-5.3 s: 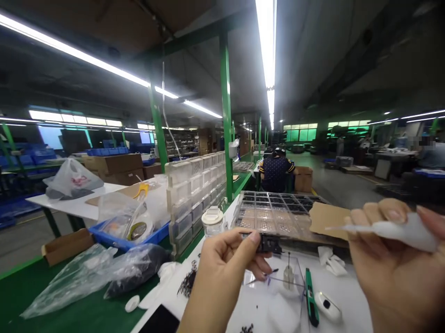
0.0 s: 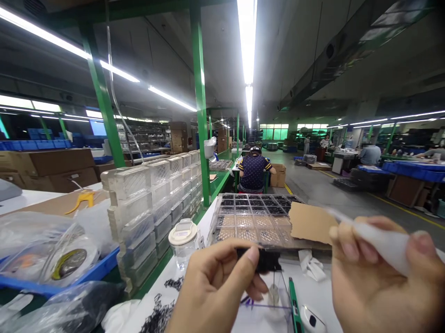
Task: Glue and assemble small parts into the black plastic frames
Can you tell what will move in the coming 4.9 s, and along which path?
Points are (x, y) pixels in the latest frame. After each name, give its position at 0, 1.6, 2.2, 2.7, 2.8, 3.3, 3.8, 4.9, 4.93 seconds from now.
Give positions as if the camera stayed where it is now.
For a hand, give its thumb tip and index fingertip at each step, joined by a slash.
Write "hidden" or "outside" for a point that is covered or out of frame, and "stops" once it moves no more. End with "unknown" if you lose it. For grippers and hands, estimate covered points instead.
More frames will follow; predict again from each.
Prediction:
black plastic frame: (263, 259) hidden outside outside outside (247, 332) outside (236, 318) (237, 318)
white glue squeeze bottle: (393, 248) outside outside outside outside outside outside hidden hidden
thin metal applicator rod: (274, 280) (274, 280) (274, 280) (277, 286) (277, 284) (287, 299) (279, 319) (283, 271) (284, 272)
right hand: (401, 232)/(375, 233) outside outside/(334, 302) (271, 277)/(278, 281) (272, 273)/(278, 279) (300, 286)/(300, 284) (289, 316)/(290, 321) (289, 260)/(292, 262) (289, 261)/(293, 263)

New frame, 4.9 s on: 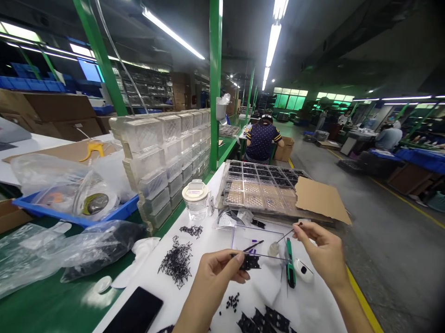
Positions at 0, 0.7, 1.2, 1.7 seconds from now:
black plastic frame: (248, 263) (243, 261) (260, 317) outside
thin metal applicator rod: (286, 233) (278, 247) stops
left hand: (249, 249)/(252, 264) (244, 267)/(246, 263) outside outside
right hand: (295, 225)/(296, 227) (295, 235)/(295, 227) (258, 304)/(248, 277) outside

